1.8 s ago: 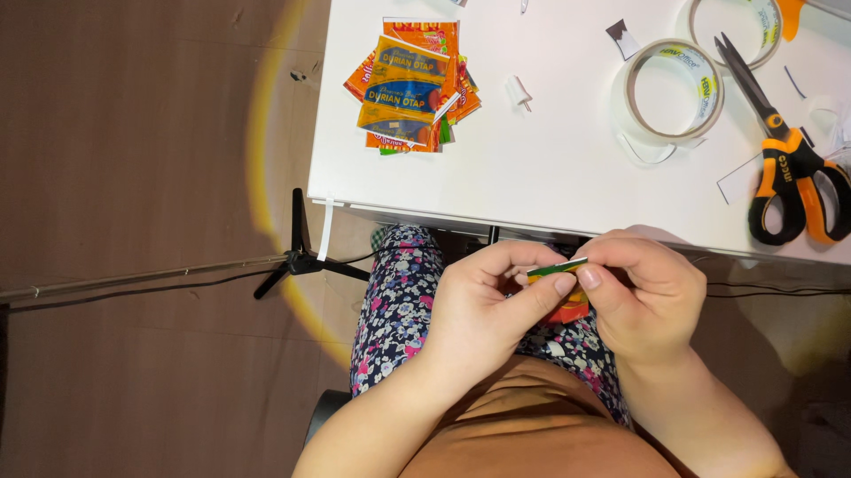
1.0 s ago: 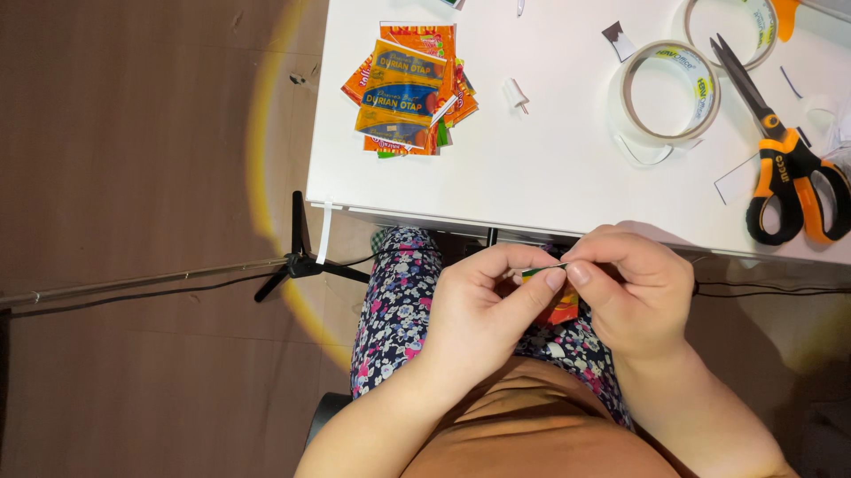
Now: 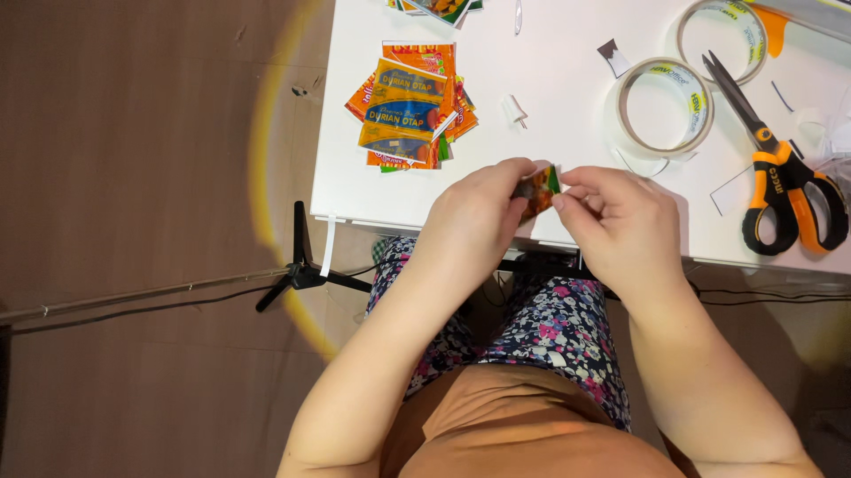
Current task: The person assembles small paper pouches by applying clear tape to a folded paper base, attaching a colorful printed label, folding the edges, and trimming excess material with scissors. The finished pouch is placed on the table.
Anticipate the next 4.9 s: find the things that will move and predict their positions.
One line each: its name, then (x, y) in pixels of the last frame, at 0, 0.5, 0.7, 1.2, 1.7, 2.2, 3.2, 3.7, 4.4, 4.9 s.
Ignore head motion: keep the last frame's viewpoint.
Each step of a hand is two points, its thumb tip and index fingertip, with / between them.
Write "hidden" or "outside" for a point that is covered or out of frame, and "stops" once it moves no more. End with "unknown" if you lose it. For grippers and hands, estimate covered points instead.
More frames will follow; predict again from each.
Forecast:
left hand: (523, 200)/(530, 164) (502, 241)/(510, 215) (502, 241)/(515, 207) (487, 228)/(496, 205) (503, 231)/(494, 213) (506, 234)/(493, 213) (534, 250)/(512, 203) (539, 237)/(534, 192) (534, 235)/(532, 191) (533, 233)/(531, 191)
right hand: (563, 194)/(570, 176) (548, 207)/(536, 187) (546, 211)/(534, 187) (548, 206)/(536, 185) (532, 220)/(523, 188) (520, 232)/(509, 194) (593, 203)/(569, 182) (578, 204)/(555, 178) (575, 216)/(556, 189) (558, 209)/(545, 162)

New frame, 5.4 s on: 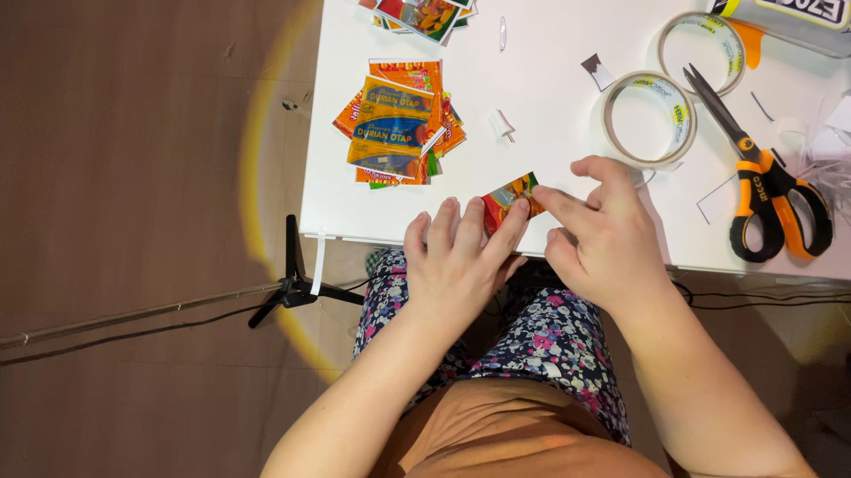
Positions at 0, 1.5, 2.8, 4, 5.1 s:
left hand: (522, 247)/(520, 206) (522, 249)/(526, 215) (502, 251)/(518, 217) (491, 253)/(511, 231) (499, 258)/(502, 201)
right hand: (556, 228)/(540, 185) (554, 209)/(559, 202) (539, 184)/(558, 189) (543, 225)/(547, 186) (519, 230)/(514, 205)

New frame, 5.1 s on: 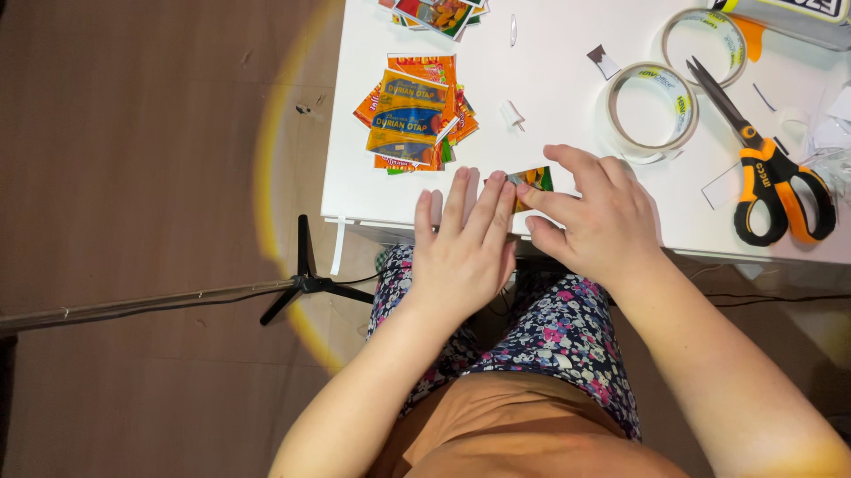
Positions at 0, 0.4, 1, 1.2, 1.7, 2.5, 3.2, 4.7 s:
small red, orange and green printed paper pouch: (524, 189) (521, 190) (517, 210) (519, 217) (536, 220) (566, 235) (570, 239) (546, 210)
left hand: (510, 240)/(512, 184) (482, 244)/(501, 191) (486, 256)/(492, 206) (493, 262)/(493, 214) (570, 248)/(547, 178) (578, 247)/(570, 199) (577, 245)/(574, 207) (541, 241)/(534, 186)
right hand: (529, 214)/(524, 190) (530, 212)/(524, 187) (524, 239)/(526, 180) (522, 239)/(527, 192) (534, 254)/(540, 182) (529, 230)/(541, 185) (531, 226)/(540, 187) (542, 248)/(557, 182)

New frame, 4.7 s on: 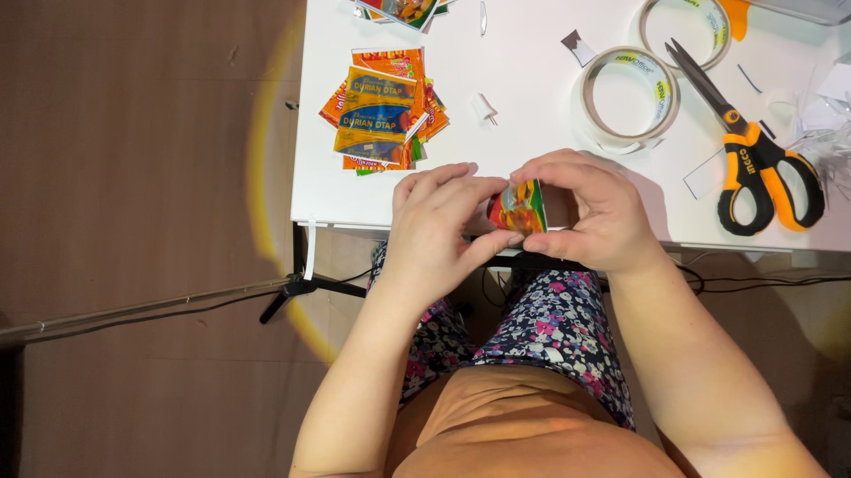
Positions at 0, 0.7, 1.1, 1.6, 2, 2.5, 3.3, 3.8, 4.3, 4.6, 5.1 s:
small red, orange and green printed paper pouch: (519, 207) (498, 192) (499, 191) (500, 191) (500, 193) (507, 196) (491, 179) (492, 183) (492, 185) (492, 187) (490, 178)
left hand: (515, 239)/(506, 183) (501, 219)/(482, 170) (499, 216)/(484, 170) (498, 215)/(480, 173) (499, 215)/(484, 174) (484, 214)/(499, 170) (503, 241)/(519, 208) (495, 244)/(516, 207) (496, 248)/(518, 207) (493, 252)/(516, 210) (499, 236)/(520, 187)
right hand: (516, 247)/(529, 178) (540, 199)/(523, 177) (532, 212)/(519, 184) (546, 214)/(525, 200) (540, 214)/(526, 202) (551, 191)/(549, 175) (558, 198)/(526, 198) (556, 199)/(526, 199) (558, 190)/(532, 188) (555, 201)/(524, 200) (559, 193)/(530, 182)

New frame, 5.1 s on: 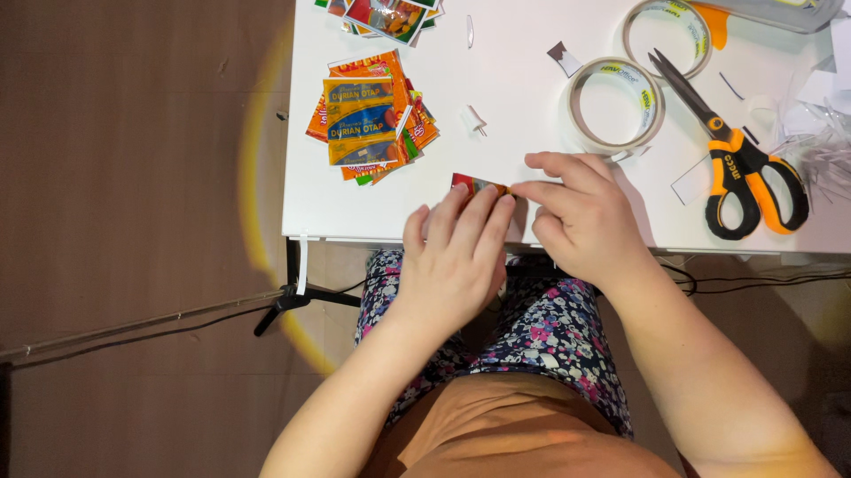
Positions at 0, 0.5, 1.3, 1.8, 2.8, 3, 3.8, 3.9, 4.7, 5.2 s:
small red, orange and green printed paper pouch: (480, 187) (481, 200) (506, 251) (527, 295) (504, 287) (502, 286) (502, 289) (503, 288) (502, 261) (511, 281)
orange and black scissors: (727, 143) (727, 143) (727, 143) (730, 147) (562, 345) (559, 345) (561, 345) (559, 343) (654, 125) (652, 137)
left hand: (491, 245)/(510, 196) (483, 235)/(504, 203) (493, 239)/(505, 235) (540, 306)/(544, 263) (512, 295)/(502, 264) (508, 296)/(499, 265) (511, 298)/(503, 268) (511, 298)/(504, 268) (474, 262)/(489, 222) (493, 264)/(510, 251)
right hand: (549, 201)/(520, 190) (568, 200)/(535, 175) (639, 199)/(627, 184) (742, 192)/(751, 148) (609, 418)/(555, 322) (598, 418)/(548, 334) (581, 403)/(546, 332) (579, 400)/(545, 325) (690, 180)/(669, 123) (537, 283)/(529, 230)

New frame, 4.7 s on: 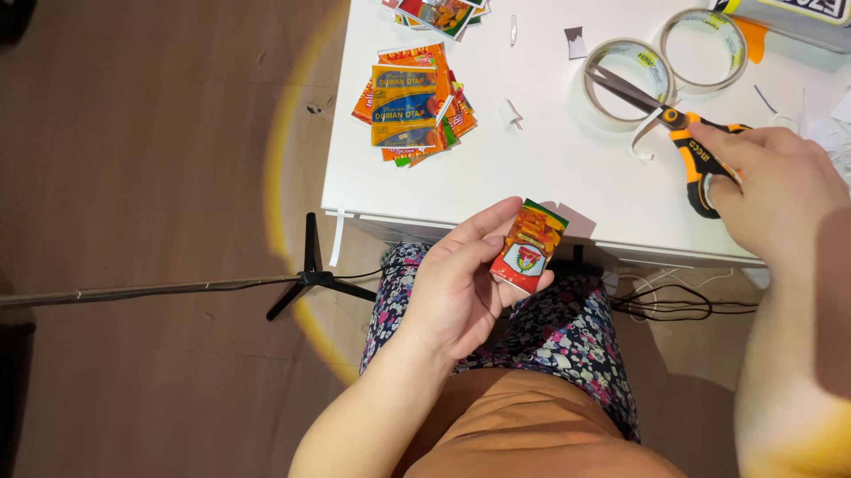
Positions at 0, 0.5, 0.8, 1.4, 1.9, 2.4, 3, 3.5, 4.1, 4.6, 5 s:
small red, orange and green printed paper pouch: (529, 246) (535, 267) (527, 269) (509, 271) (525, 290) (587, 395) (585, 367) (528, 286) (588, 381) (571, 359) (540, 282)
left hand: (503, 243)/(519, 208) (521, 247)/(537, 237) (553, 323)/(520, 212) (505, 301)/(524, 227) (509, 325)/(537, 262) (570, 406)/(601, 368) (570, 402)/(597, 338) (521, 307)/(554, 257) (580, 400)/(595, 347) (570, 392)/(584, 332) (528, 300)/(556, 251)
right hand: (718, 187)/(700, 129) (560, 271)/(556, 220) (550, 264)/(534, 231) (530, 300)/(534, 251) (537, 311)/(565, 252) (601, 344)/(583, 295) (576, 343)/(574, 288) (550, 320)/(570, 266) (555, 346)/(585, 286) (559, 345)/(578, 280) (545, 321)/(569, 264)

